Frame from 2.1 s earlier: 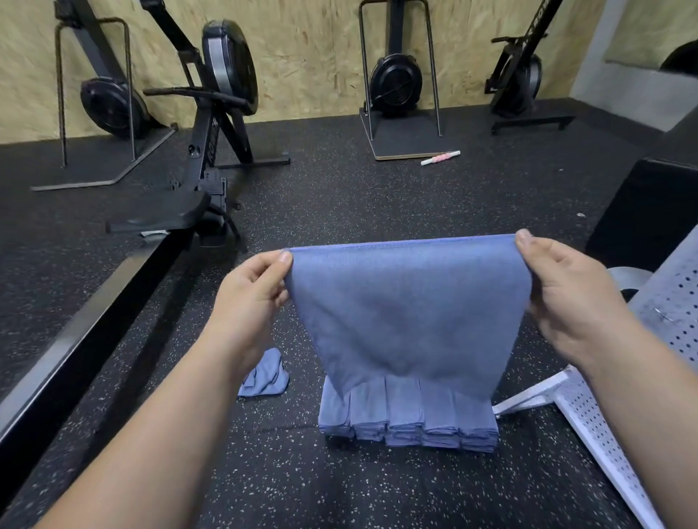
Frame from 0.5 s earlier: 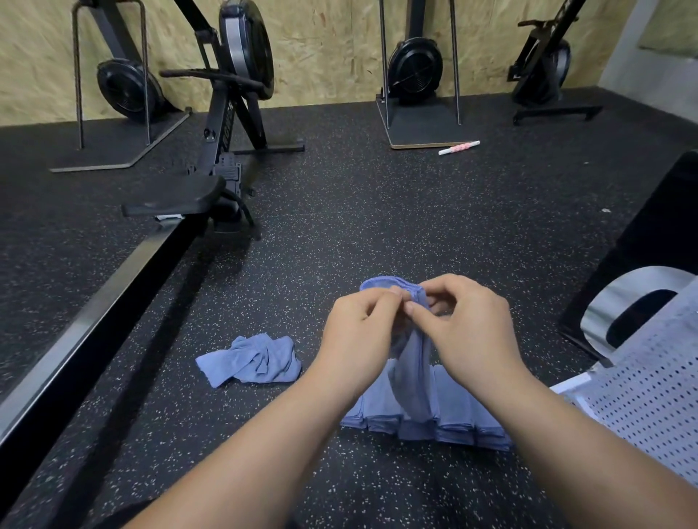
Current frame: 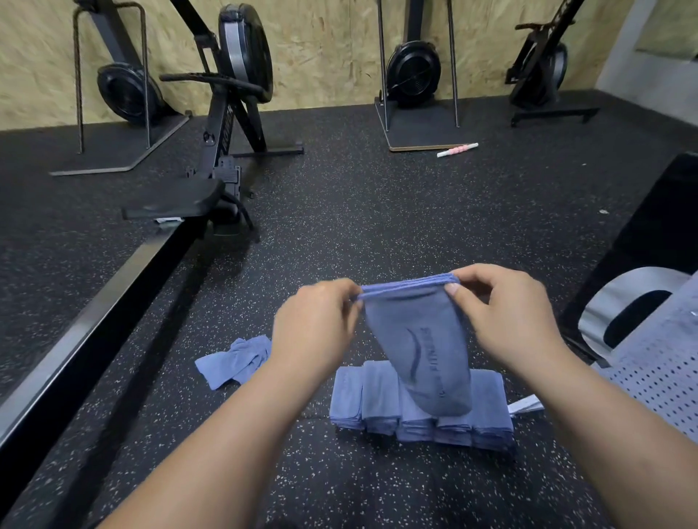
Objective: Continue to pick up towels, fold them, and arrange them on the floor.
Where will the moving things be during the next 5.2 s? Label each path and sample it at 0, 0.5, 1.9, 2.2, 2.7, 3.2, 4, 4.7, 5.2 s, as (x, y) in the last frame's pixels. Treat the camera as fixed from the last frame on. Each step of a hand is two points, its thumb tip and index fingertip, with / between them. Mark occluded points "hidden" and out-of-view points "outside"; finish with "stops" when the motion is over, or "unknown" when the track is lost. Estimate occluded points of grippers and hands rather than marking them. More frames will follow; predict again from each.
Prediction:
blue towel: (423, 340) (402, 338) (372, 322) (377, 314) (379, 302) (400, 340) (396, 361) (408, 319) (417, 297)
left hand: (359, 298)/(359, 296) (354, 294)/(355, 289) (311, 248)/(317, 240) (285, 252)/(287, 249) (273, 255)/(273, 251) (388, 292)/(390, 282) (401, 319)/(402, 318) (331, 259)/(323, 266) (323, 267)/(323, 278)
right hand: (451, 285)/(447, 283) (451, 296)/(450, 297) (439, 365)/(451, 353) (452, 335)/(464, 332) (469, 313)/(486, 307) (437, 315)/(444, 306) (423, 336)/(442, 329) (497, 290)/(502, 269) (523, 253)/(524, 280)

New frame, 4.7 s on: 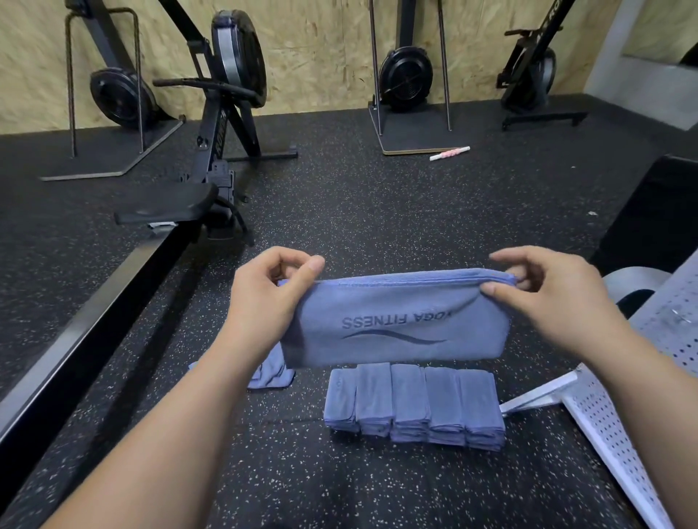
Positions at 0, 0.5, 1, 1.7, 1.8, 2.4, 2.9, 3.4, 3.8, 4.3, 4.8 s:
blue towel: (397, 320) (404, 298) (404, 312) (412, 307) (416, 307) (409, 311) (412, 301) (418, 312) (407, 315) (381, 293) (423, 312)
left hand: (320, 262)/(313, 269) (313, 269)/(314, 280) (309, 268)/(310, 274) (335, 301)/(328, 264) (331, 307)/(333, 273) (318, 275)/(318, 276) (313, 265)/(308, 274) (329, 302)/(327, 304) (368, 306)/(362, 294) (384, 300)/(360, 288) (394, 311)/(394, 304)
right hand: (482, 290)/(488, 269) (506, 254)/(509, 280) (485, 272)/(488, 264) (488, 305)/(487, 266) (497, 306)/(492, 271) (489, 311)/(483, 285) (500, 304)/(490, 290) (493, 303)/(496, 307) (443, 306)/(451, 299) (420, 305)/(395, 293) (438, 286)/(435, 281)

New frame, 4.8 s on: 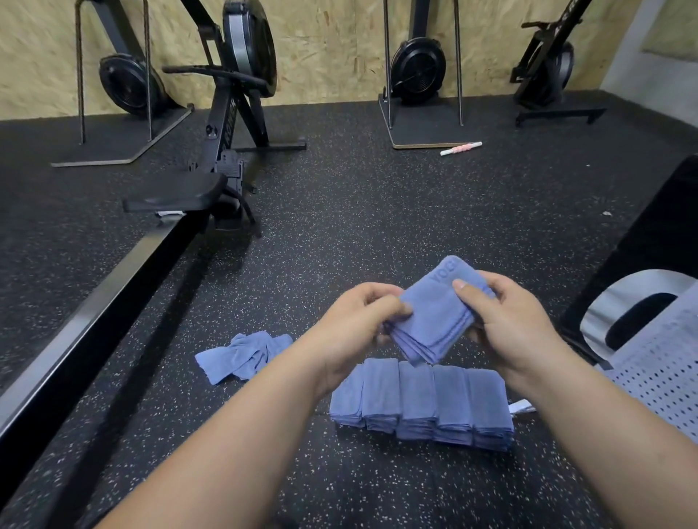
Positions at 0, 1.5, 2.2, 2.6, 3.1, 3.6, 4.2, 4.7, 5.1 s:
blue towel: (438, 310) (348, 387) (357, 393) (349, 399) stops
blue towel: (243, 357) (243, 357) (243, 357) (243, 357) (252, 353) (264, 372) (335, 429) (391, 453) outside
left hand: (412, 308)/(410, 301) (333, 392)/(334, 367) (350, 393)/(348, 367) (329, 371)/(329, 358) (278, 393)/(279, 371) (261, 389)/(263, 388) (322, 366)/(320, 369) (386, 363)/(378, 386) (490, 445)/(484, 404)
right hand: (457, 284)/(454, 279) (352, 400)/(357, 373) (357, 399)/(358, 373) (351, 405)/(359, 376) (336, 389)/(342, 364) (343, 397)/(348, 367) (344, 405)/(340, 375) (489, 396)/(485, 395) (524, 416)/(519, 413)

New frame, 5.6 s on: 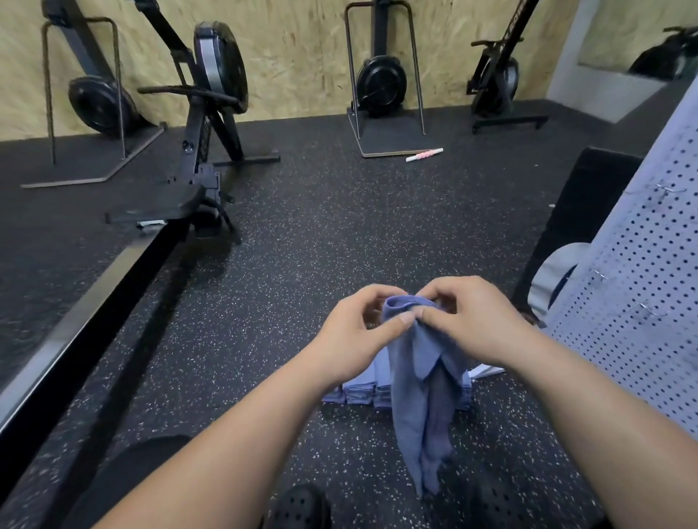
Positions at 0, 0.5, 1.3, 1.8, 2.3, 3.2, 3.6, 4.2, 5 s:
blue towel: (422, 384) (380, 351) (387, 364) (387, 338) (389, 340) (380, 311) (388, 314) (383, 347) (369, 331)
left hand: (407, 317)/(406, 305) (389, 293)/(386, 277) (383, 291)/(380, 295) (333, 264)/(334, 258) (345, 257)/(350, 260) (297, 249)/(303, 251) (353, 263)/(351, 244) (398, 286)/(396, 269) (308, 255)/(315, 244)
right hand: (414, 309)/(416, 312) (406, 301)/(406, 301) (391, 305)/(396, 308) (424, 288)/(430, 293) (415, 289)/(422, 293) (454, 279)/(463, 284) (426, 280)/(411, 264) (401, 287)/(416, 282) (441, 316)/(445, 313)

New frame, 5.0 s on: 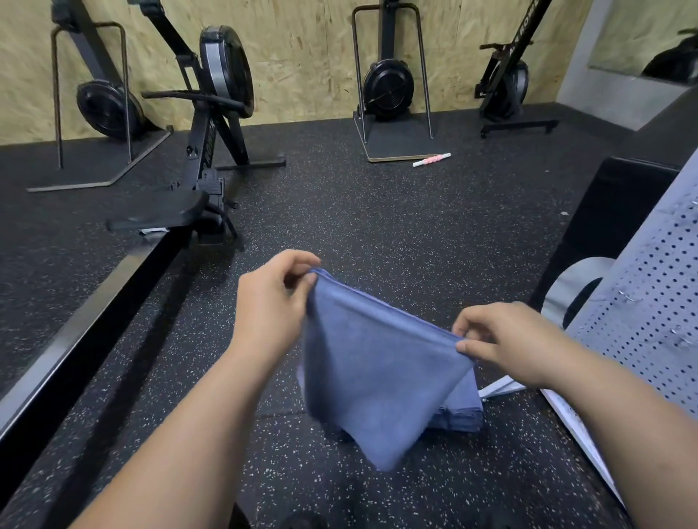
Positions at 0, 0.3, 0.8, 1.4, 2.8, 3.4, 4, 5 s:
blue towel: (377, 365) (388, 330) (405, 337) (417, 322) (392, 377) (416, 359) (399, 325) (376, 324)
left hand: (311, 277)/(318, 267) (289, 286)/(310, 286) (320, 286)/(319, 281) (304, 277)/(305, 273) (394, 315)/(389, 311) (386, 313)/(386, 292) (368, 302)/(360, 299) (299, 250)/(296, 255)
right hand: (456, 346)/(461, 344) (481, 311)/(490, 314) (506, 289)/(504, 281) (511, 268)/(516, 274) (406, 313)/(404, 306) (423, 307)/(421, 303) (447, 292)/(444, 292) (440, 373)/(461, 365)

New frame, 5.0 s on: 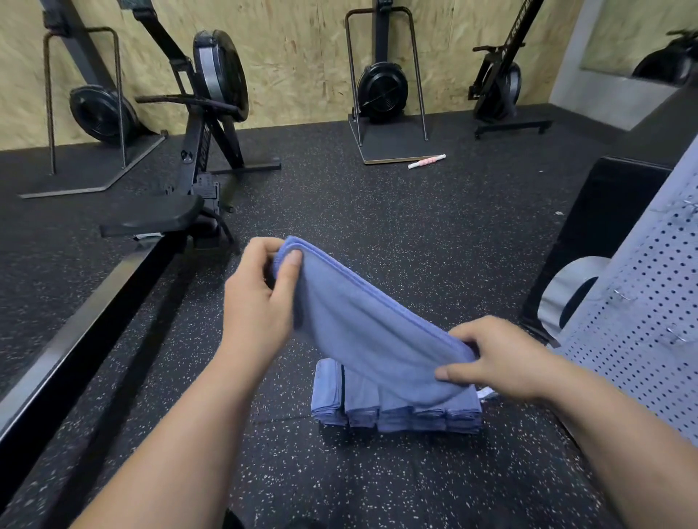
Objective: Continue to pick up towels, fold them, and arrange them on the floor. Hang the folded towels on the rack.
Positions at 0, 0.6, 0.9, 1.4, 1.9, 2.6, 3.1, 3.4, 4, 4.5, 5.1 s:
blue towel: (373, 327) (388, 303) (401, 337) (411, 313) (419, 310) (419, 316) (426, 328) (427, 322) (513, 310) (580, 324) outside
left hand: (294, 254)/(291, 259) (283, 252)/(287, 265) (317, 289)/(300, 273) (338, 296)/(326, 267) (335, 295)/(330, 276) (330, 291)/(322, 301) (406, 319)/(402, 317) (432, 313)/(410, 310) (474, 316)/(481, 303) (575, 310)/(565, 302) outside
right hand: (438, 376)/(459, 367) (481, 279)/(473, 284) (477, 295)/(491, 267) (485, 314)/(485, 274) (502, 303)/(499, 301) (498, 300)/(497, 316) (441, 322)/(446, 316) (455, 342)/(425, 324) (550, 306)/(538, 311) (602, 315)/(591, 304) outside

